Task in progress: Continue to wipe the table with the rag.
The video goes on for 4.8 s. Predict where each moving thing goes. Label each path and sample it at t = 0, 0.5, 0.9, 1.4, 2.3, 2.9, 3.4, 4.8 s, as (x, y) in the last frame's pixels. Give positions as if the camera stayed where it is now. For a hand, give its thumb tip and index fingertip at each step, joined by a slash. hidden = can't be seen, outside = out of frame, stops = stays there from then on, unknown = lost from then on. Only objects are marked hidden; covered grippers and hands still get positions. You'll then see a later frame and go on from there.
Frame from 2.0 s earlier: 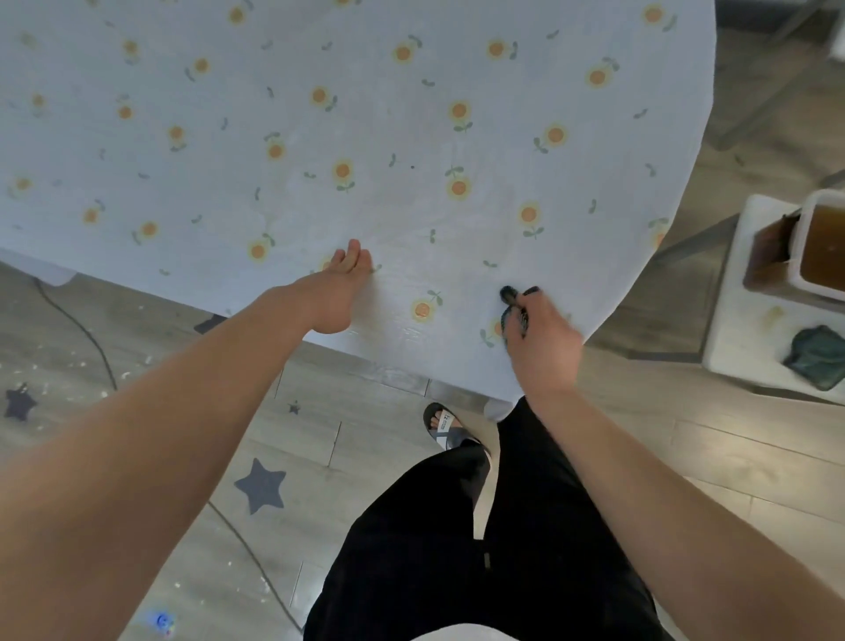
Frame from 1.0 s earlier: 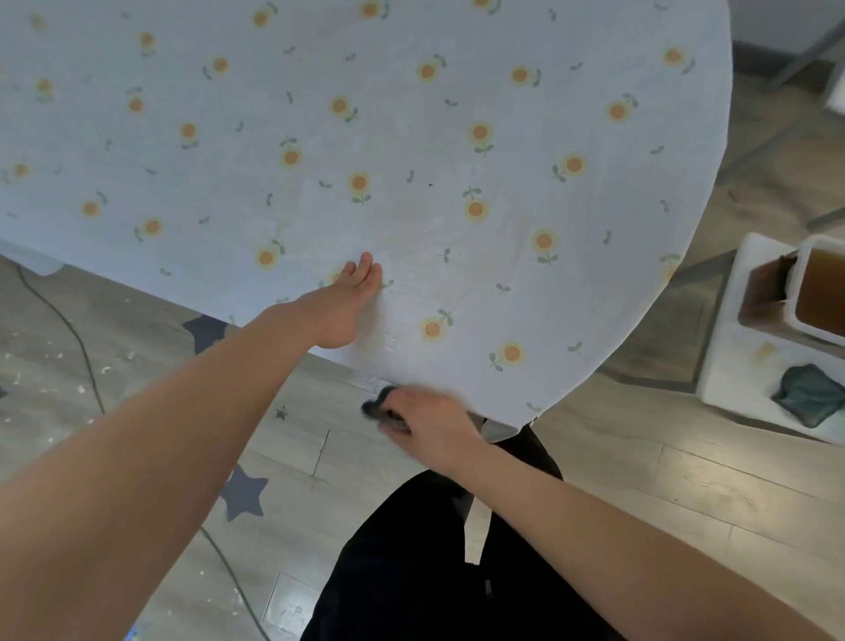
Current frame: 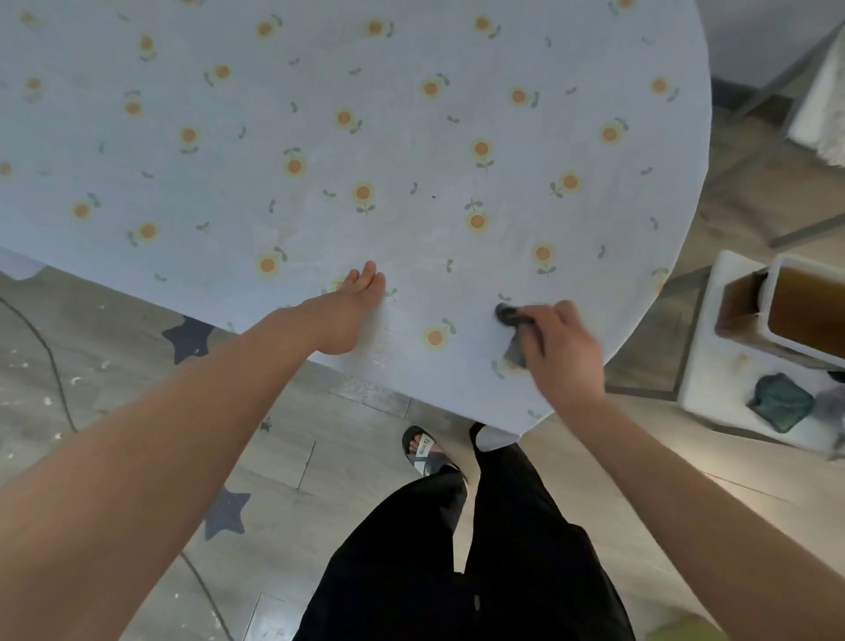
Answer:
dark gray rag: (515, 325) (427, 397) (627, 272) (518, 252) (533, 189) (399, 316) (377, 287) (420, 202)
left hand: (329, 322)/(379, 272) (330, 320)/(381, 272) (335, 321)/(381, 272) (331, 313)/(377, 263) (301, 314)/(345, 255) (327, 249)/(339, 244) (333, 201)/(362, 149) (328, 192)/(359, 135)
right hand: (531, 327)/(527, 317) (424, 428)/(430, 411) (631, 279)/(636, 282) (529, 271)/(529, 255) (535, 191)/(539, 180) (405, 323)/(404, 320) (382, 300)/(382, 300) (428, 224)/(430, 213)

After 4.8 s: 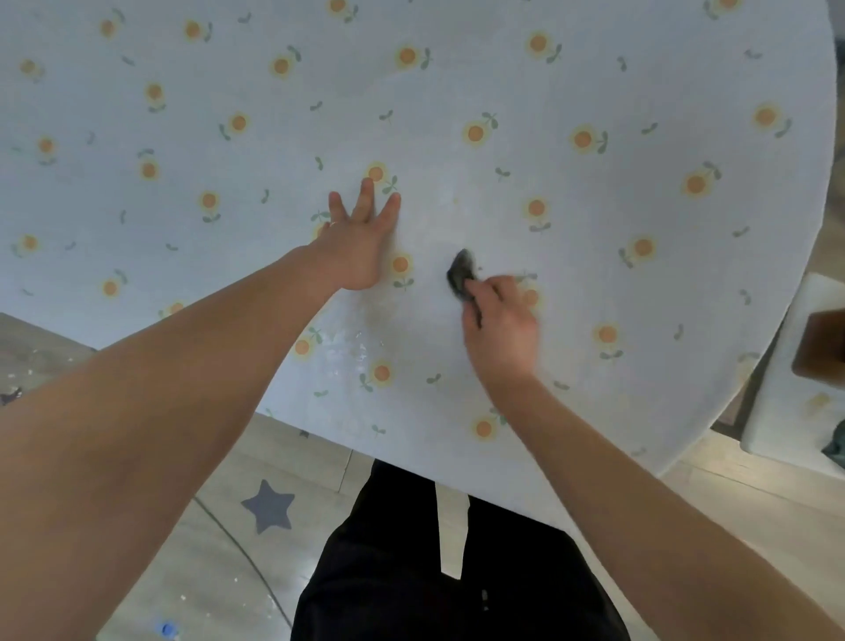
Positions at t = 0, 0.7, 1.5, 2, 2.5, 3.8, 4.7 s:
dark gray rag: (463, 280) (453, 312) (402, 309) (619, 80) (528, 67) (450, 17) outside
left hand: (360, 265)/(392, 197) (362, 266)/(391, 200) (415, 203)/(416, 159) (428, 129)/(433, 89) (423, 127)/(429, 92) (420, 133)/(427, 98) (417, 138)/(422, 103)
right hand: (473, 306)/(476, 292) (464, 337)/(462, 317) (413, 320)/(418, 308) (629, 78)/(639, 77) (537, 75)/(540, 61) (464, 11)/(454, 11) outside

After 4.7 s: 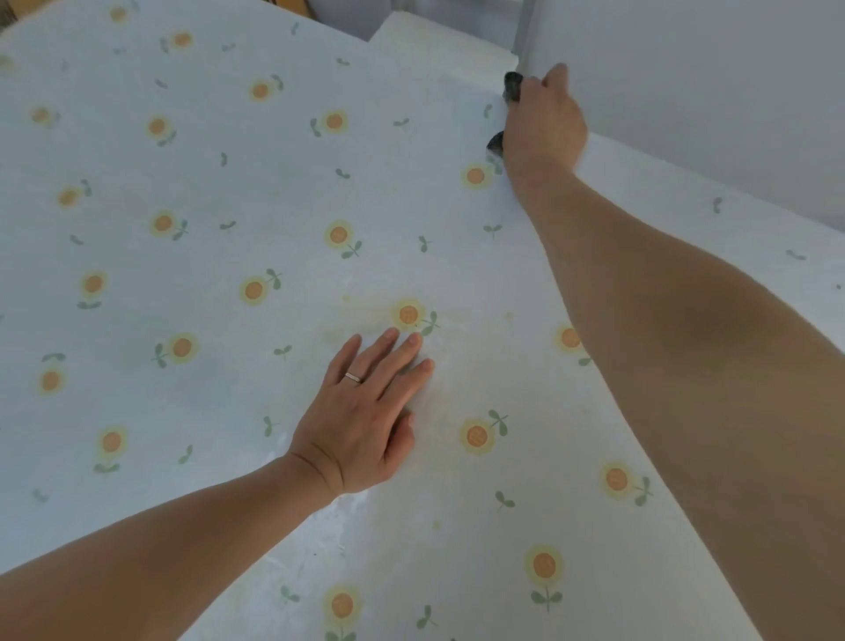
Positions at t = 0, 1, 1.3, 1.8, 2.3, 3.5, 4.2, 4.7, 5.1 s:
dark gray rag: (508, 106) (333, 246) (536, 127) (508, 323) (403, 400) (349, 469) (404, 513) (595, 468) (259, 623)
left hand: (403, 415)/(419, 363) (402, 415)/(416, 362) (401, 415)/(415, 364) (403, 413)/(414, 366) (360, 438)/(363, 391) (284, 466)/(296, 399) (281, 467)/(295, 402) stops
right hand: (534, 110)/(535, 109) (355, 254)/(352, 246) (547, 132)/(553, 131) (518, 339)/(514, 314) (421, 433)/(409, 400) (372, 501)/(367, 462) (393, 522)/(411, 533) (581, 465)/(605, 470) outside/(280, 607)

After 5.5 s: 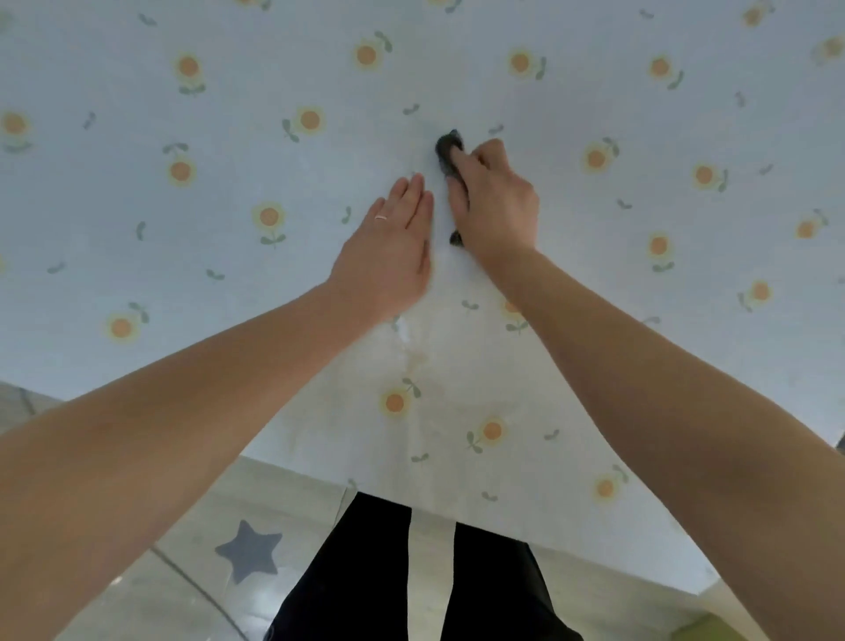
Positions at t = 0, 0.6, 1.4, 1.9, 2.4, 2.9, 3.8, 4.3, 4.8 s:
dark gray rag: (452, 161) (593, 280) (614, 421) (518, 470) (353, 473) (357, 378) (150, 409) (219, 312) (525, 309)
left hand: (421, 243)/(421, 190) (268, 432)/(292, 343) (242, 423)/(296, 350) (241, 415)/(294, 345) (252, 419)/(295, 346) (255, 425)/(273, 364) (142, 399)/(144, 313) (127, 383)/(144, 315) (179, 310)/(211, 179)
right hand: (459, 170)/(464, 153) (597, 282)/(612, 268) (618, 426)/(629, 415) (522, 480)/(531, 459) (360, 490)/(366, 496) (343, 403)/(375, 367) (166, 460)/(161, 423) (229, 355)/(235, 314) (536, 303)/(558, 299)

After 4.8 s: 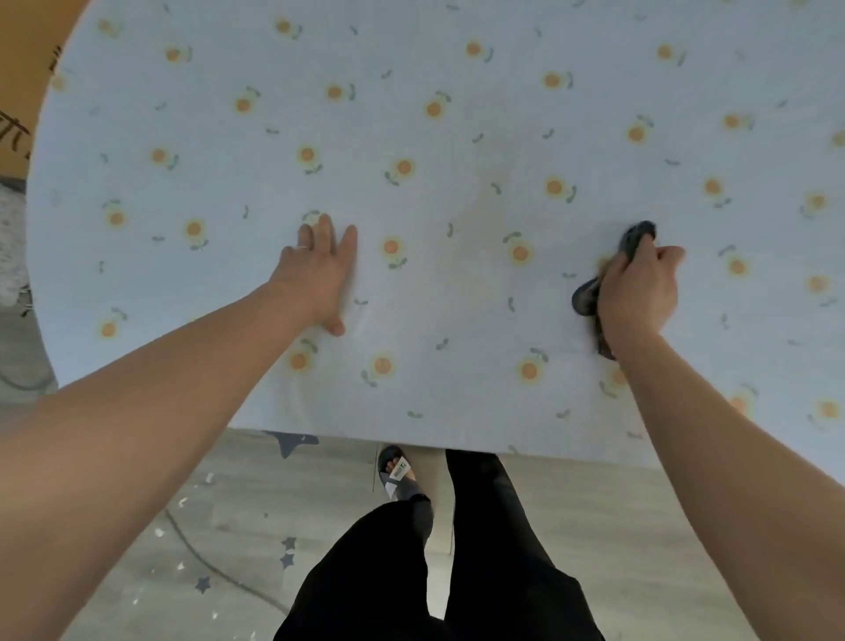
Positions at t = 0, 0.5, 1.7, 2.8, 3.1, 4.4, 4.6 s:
dark gray rag: (621, 262) (373, 354) (438, 148) (478, 149) (515, 55) outside outside
left hand: (341, 331)/(349, 225) (344, 270)/(378, 163) (337, 268)/(370, 162) (325, 177)/(346, 86) (331, 145)/(365, 41) (350, 89)/(350, 52) (351, 90)/(350, 51)
right hand: (632, 251)/(647, 246) (394, 360)/(370, 337) (449, 173)/(451, 138) (488, 150)/(490, 124) (528, 59)/(534, 44) outside outside

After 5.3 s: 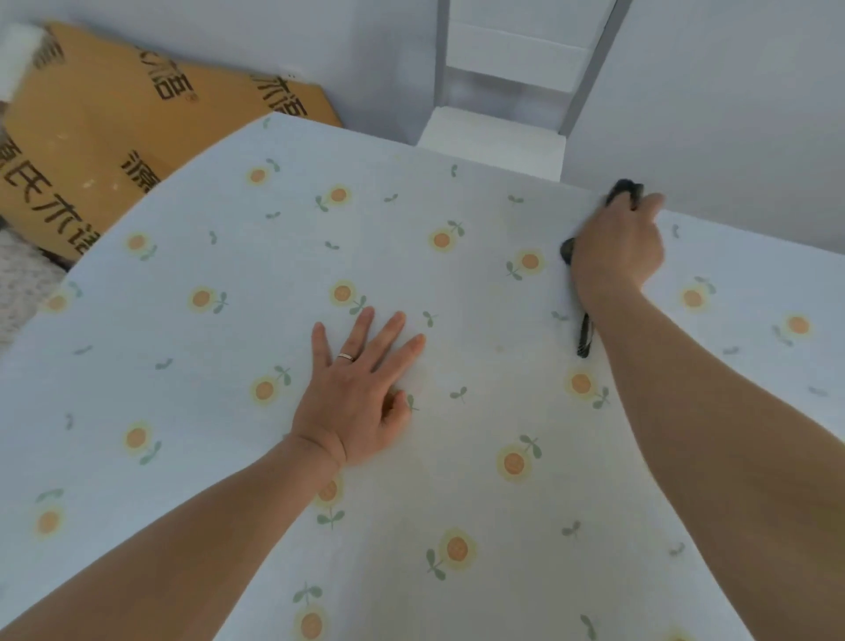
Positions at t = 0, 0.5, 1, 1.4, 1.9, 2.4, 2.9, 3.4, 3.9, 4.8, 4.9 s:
dark gray rag: (601, 218) (489, 242) (459, 237) (655, 253) (332, 196) (341, 264) (387, 283) (396, 498) outside outside outside
left hand: (400, 394)/(415, 339) (398, 390)/(412, 337) (399, 391)/(410, 336) (401, 391)/(409, 337) (401, 392)/(409, 337) (402, 391)/(407, 335) (343, 395)/(359, 395) outside/(157, 601) outside/(162, 592) outside/(170, 586) outside/(174, 586)
right hand: (618, 228)/(626, 214) (503, 240)/(503, 231) (455, 266)/(470, 234) (657, 262)/(665, 261) (345, 205)/(340, 196) (358, 276)/(343, 261) (389, 314)/(394, 278) (390, 501)/(394, 467) outside outside outside

